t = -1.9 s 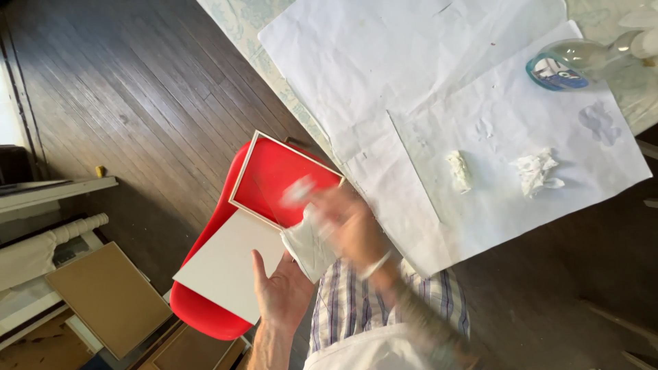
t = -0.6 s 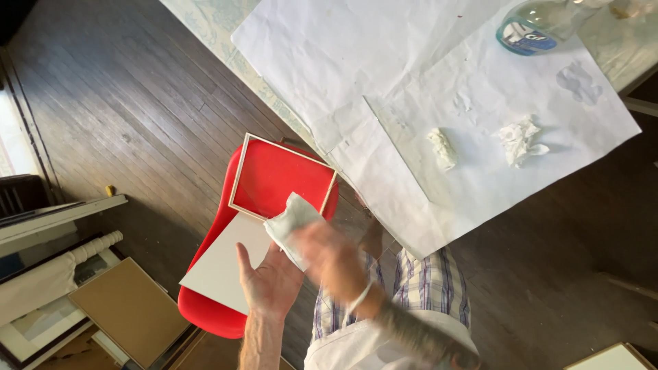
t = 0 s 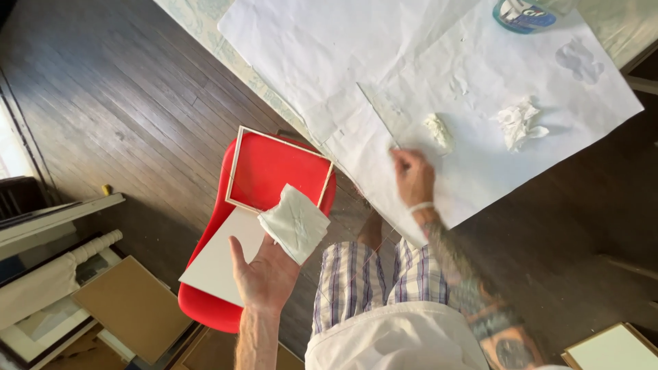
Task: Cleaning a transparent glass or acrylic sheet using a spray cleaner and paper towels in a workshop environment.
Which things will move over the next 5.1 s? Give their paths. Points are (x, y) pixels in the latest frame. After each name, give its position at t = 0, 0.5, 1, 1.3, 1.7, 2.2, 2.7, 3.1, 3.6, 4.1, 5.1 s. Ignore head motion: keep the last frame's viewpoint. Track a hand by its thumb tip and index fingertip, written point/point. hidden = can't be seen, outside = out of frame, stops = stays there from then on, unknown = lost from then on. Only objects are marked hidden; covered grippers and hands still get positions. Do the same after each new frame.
clear glass sheet: (337, 178) (335, 179) (337, 180) (338, 180) (339, 181) (336, 180) (343, 184) (350, 176) (336, 170) (316, 172) (318, 176)
small damp paper towel wad: (397, 152) (393, 172) (269, 303) (412, 165) (286, 301) (403, 208) (445, 187) (481, 90) stops
yellowish rolled paper towel wad: (437, 132) (437, 132) (437, 132) (437, 132) (437, 132) (437, 132) (437, 132) (437, 132) (407, 107) (335, 100) (219, 195)
left hand: (230, 235)/(278, 209) (227, 236)/(277, 212) (219, 240)/(277, 212) (221, 239)/(278, 212) (222, 238)/(277, 213) (223, 237)/(276, 212) (226, 237)/(277, 213) (228, 229)/(283, 207) (219, 236)/(275, 211) stops
right hand: (392, 156)/(390, 151) (385, 178)/(385, 171) (292, 307)/(278, 308) (414, 175)/(413, 169) (309, 309)/(298, 303) (394, 221)/(394, 210) (454, 184)/(448, 177) (491, 115)/(511, 93) (415, 113)/(407, 98) (331, 106)/(332, 95) (232, 203)/(218, 196)

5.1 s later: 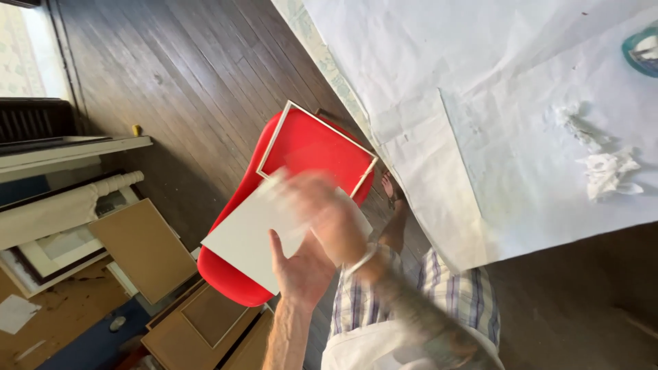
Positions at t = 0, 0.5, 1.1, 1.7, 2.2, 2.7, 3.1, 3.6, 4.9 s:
clear glass sheet: (383, 185) (389, 184) (393, 183) (392, 183) (395, 187) (397, 190) stops
folded white paper towel: (356, 220) (348, 220) (341, 227) stops
yellowish rolled paper towel wad: (278, 183) (261, 226) (454, 132) (389, 163) (465, 139) (395, 192) (381, 187) (462, 163) (476, 176)
right hand: (296, 200)/(281, 187) (281, 239)/(275, 226) (468, 142)/(464, 131) (390, 170)/(388, 163) (467, 150)/(466, 140) (405, 213)/(400, 208) (388, 212)/(387, 201) (462, 176)/(462, 169) (474, 189)/(475, 182)

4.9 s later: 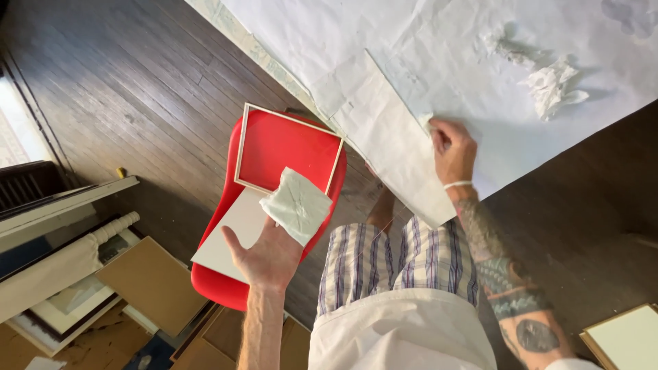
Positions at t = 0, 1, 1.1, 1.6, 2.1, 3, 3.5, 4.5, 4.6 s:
yellowish rolled paper towel wad: (426, 122) (296, 270) (307, 262) (361, 215) (468, 118) (462, 115) stops
large crumpled white paper towel: (554, 87) (554, 87) (554, 87) (554, 87) (554, 87) (434, 143) (354, 226) (418, 187) (382, 203)
left hand: (221, 225)/(277, 192) (221, 227)/(279, 194) (221, 227)/(279, 193) (223, 227)/(279, 193) (226, 225)/(279, 193) (222, 221)/(276, 191) (220, 222)/(274, 190) (276, 227)/(275, 201) (275, 227)/(275, 202)
right hand: (426, 134)/(424, 127) (325, 261)/(311, 258) (331, 258)/(320, 252) (372, 225)/(364, 217) (492, 124)/(485, 112) (438, 164)/(428, 151) (364, 241)/(354, 235) (399, 202)/(393, 197) (385, 213)/(383, 208)

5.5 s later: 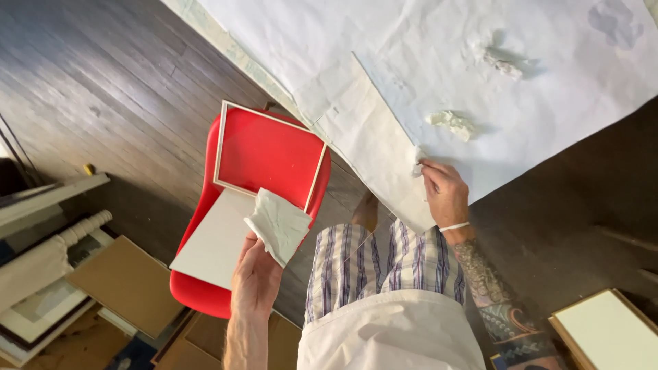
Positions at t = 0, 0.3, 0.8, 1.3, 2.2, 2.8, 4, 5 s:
clear glass sheet: (334, 166) (333, 164) (334, 158) (318, 161) (318, 162) (316, 164) (315, 163) (315, 170)
folded white paper towel: (279, 225) (279, 228) (280, 223) (271, 225) (271, 225) (266, 232) (272, 226) (264, 233)
large crumpled white paper towel: (418, 162) (358, 61) (369, 89) (370, 91) (320, 89) (218, 157) (268, 122) (274, 209)
left hand: (262, 243)/(266, 230) (262, 241)/(265, 231) (261, 239)/(263, 231) (245, 246)/(264, 231) (221, 254)/(258, 219) (222, 257)/(257, 219) (217, 260)/(256, 219) (208, 266)/(254, 222)
right hand: (421, 175)/(417, 168) (368, 81)/(360, 80) (380, 104)/(370, 99) (379, 101)/(368, 91) (328, 98)/(310, 100) (257, 158)/(240, 165) (306, 140)/(285, 127) (297, 214)/(285, 205)

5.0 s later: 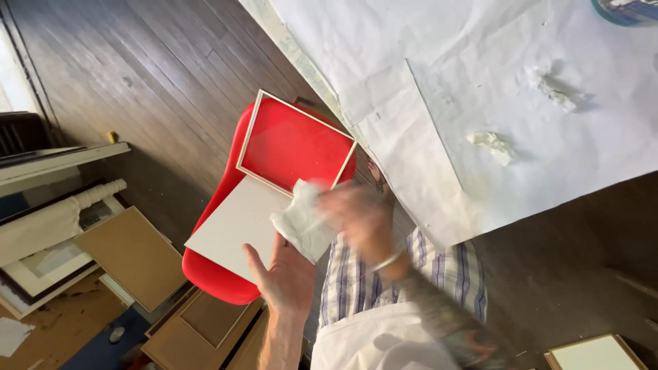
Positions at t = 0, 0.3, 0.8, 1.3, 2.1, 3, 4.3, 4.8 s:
clear glass sheet: (362, 164) (368, 162) (364, 168) (365, 165) (372, 172) (396, 215) (391, 177) (362, 166)
folded white paper towel: (302, 219) (300, 213) (309, 226) (307, 223) (303, 229) (302, 204) (346, 194) (291, 208)
large crumpled white paper towel: (321, 197) (311, 224) (350, 262) (428, 192) (448, 250) (583, 230) (509, 212) (430, 161)
left hand: (246, 243)/(292, 207) (244, 244)/(294, 209) (236, 250)/(289, 212) (240, 246)/(288, 212) (285, 238)/(293, 221) (301, 239)/(298, 244) (324, 227)/(336, 213) (291, 216)/(273, 197)
right hand: (338, 205)/(328, 195) (341, 210)/(327, 209) (367, 262)/(356, 253) (413, 209)/(415, 199) (454, 255)/(452, 234) (582, 235)/(584, 202) (519, 204)/(514, 186) (418, 166)/(425, 149)

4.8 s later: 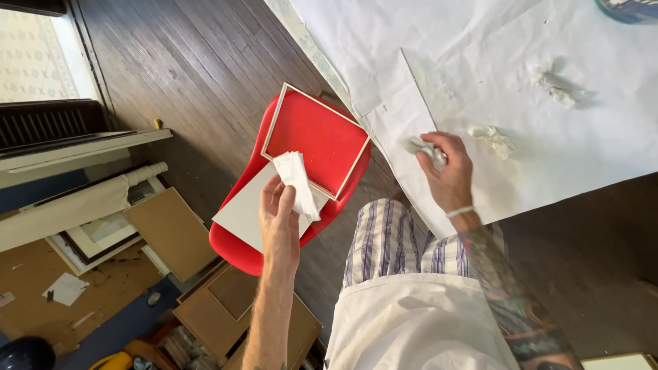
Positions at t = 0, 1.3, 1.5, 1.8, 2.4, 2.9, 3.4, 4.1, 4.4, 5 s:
clear glass sheet: (360, 151) (359, 145) (367, 146) (360, 145) (360, 141) (360, 143) (370, 151) (382, 165) (398, 159) (390, 172)
folded white paper towel: (297, 184) (290, 177) (295, 179) (297, 184) (296, 182) (295, 180) (303, 187) (307, 184) (320, 209) (322, 219)
large crumpled white paper towel: (427, 151) (424, 178) (333, 150) (388, 119) (286, 114) (380, 78) (478, 221) (496, 183) (494, 147) (480, 131)
left hand: (295, 189)/(283, 174) (284, 182)/(281, 175) (293, 183)/(288, 173) (300, 190)/(286, 173) (294, 185)/(284, 174) (294, 187)/(282, 175) (279, 194)/(285, 188) (315, 185)/(304, 187) (321, 214)/(312, 215) (326, 227)/(317, 227)
right hand: (416, 155)/(422, 140) (414, 180)/(407, 175) (338, 158)/(332, 154) (388, 110)/(384, 104) (307, 118)/(301, 108) (389, 90)/(380, 81) (472, 216)/(473, 211) (497, 182)/(496, 173) (497, 145)/(500, 134) (491, 126)/(475, 122)

